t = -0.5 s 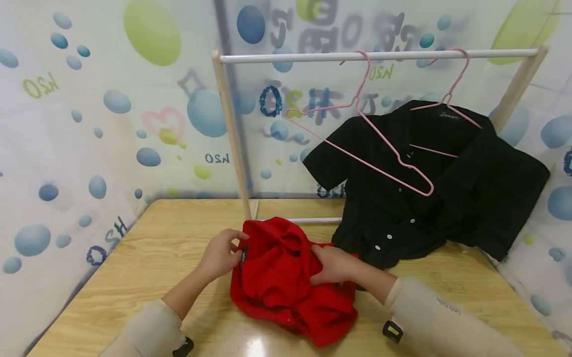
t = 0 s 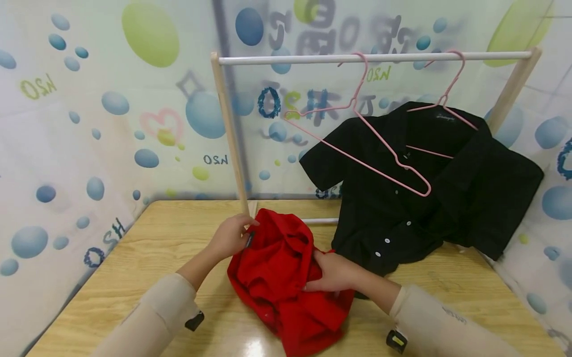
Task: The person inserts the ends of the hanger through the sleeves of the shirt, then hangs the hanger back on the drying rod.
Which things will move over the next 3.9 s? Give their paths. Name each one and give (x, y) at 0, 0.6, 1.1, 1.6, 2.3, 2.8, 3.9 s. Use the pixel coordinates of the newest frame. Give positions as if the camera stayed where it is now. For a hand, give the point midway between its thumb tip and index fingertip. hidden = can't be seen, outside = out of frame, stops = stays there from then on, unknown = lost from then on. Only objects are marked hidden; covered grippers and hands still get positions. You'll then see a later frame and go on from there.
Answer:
left hand: (248, 230) (260, 219) (250, 226) (237, 246) (270, 279) (269, 267) (242, 247)
right hand: (300, 274) (299, 279) (307, 264) (294, 264) (298, 274) (299, 277) (303, 221)

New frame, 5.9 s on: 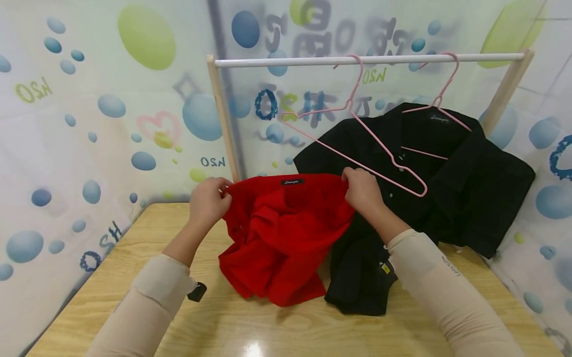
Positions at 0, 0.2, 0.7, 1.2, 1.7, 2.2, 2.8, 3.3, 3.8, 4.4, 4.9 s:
red shirt: (284, 236) (284, 232) (290, 238) (289, 242) (290, 244) stops
pink hanger: (349, 135) (349, 135) (349, 135) (349, 135) (349, 135) (349, 135) (349, 135) (349, 135) (347, 136) (349, 132) (362, 127)
left hand: (222, 190) (219, 183) (215, 172) (216, 180) (223, 176) (236, 175) stops
right hand: (343, 185) (343, 181) (343, 174) (340, 185) (345, 199) (346, 210) (363, 167) (371, 134) (367, 139) (372, 139) (386, 137)

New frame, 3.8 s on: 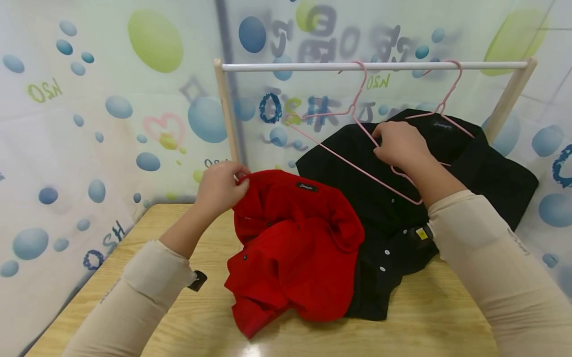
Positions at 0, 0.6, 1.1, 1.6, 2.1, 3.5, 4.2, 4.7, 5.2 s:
red shirt: (294, 250) (294, 250) (294, 250) (294, 249) (294, 249) (290, 253) (287, 255) stops
pink hanger: (350, 140) (353, 136) (366, 131) (369, 159) (351, 196) (303, 201) (294, 204) (287, 206) (281, 208)
left hand: (243, 178) (242, 178) (242, 178) (240, 177) (240, 177) (273, 182) (274, 201) (274, 191) (268, 192)
right hand: (371, 143) (375, 143) (390, 142) (398, 165) (385, 199) (332, 208) (320, 213) (315, 214) (314, 216)

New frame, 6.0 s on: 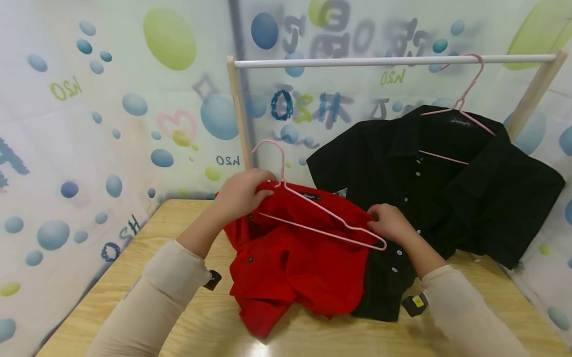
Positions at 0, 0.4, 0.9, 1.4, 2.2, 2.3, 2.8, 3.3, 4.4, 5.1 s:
red shirt: (298, 254) (298, 251) (297, 255) (300, 253) (306, 244) (306, 244) (305, 246) (303, 251) (307, 251) (319, 245)
pink hanger: (282, 202) (276, 194) (279, 204) (285, 203) (288, 190) (287, 189) (288, 194) (291, 199) (303, 197) (337, 185)
left hand: (270, 188) (266, 184) (268, 191) (268, 190) (271, 180) (270, 181) (272, 183) (277, 187) (262, 193) (256, 198)
right hand: (362, 221) (380, 204) (375, 195) (337, 207) (308, 200) (319, 188) (329, 179) (323, 188) (348, 196) (380, 194)

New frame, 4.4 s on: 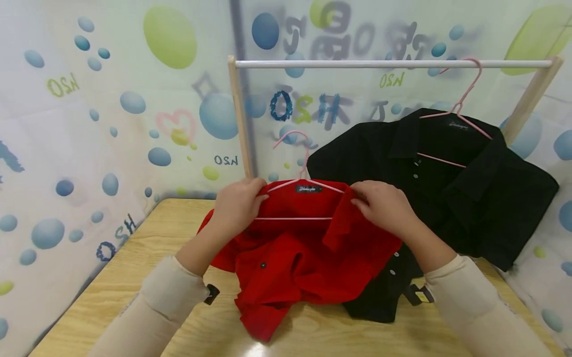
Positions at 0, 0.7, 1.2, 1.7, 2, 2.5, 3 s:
red shirt: (306, 252) (318, 245) (337, 235) (353, 221) (356, 210) (359, 193) (356, 190)
pink hanger: (302, 197) (336, 186) (363, 177) (382, 164) (388, 152) (392, 128) (380, 127)
left hand: (261, 194) (255, 198) (244, 190) (242, 169) (243, 155) (241, 144) (241, 145)
right hand: (347, 197) (379, 195) (407, 188) (424, 178) (431, 166) (436, 139) (423, 140)

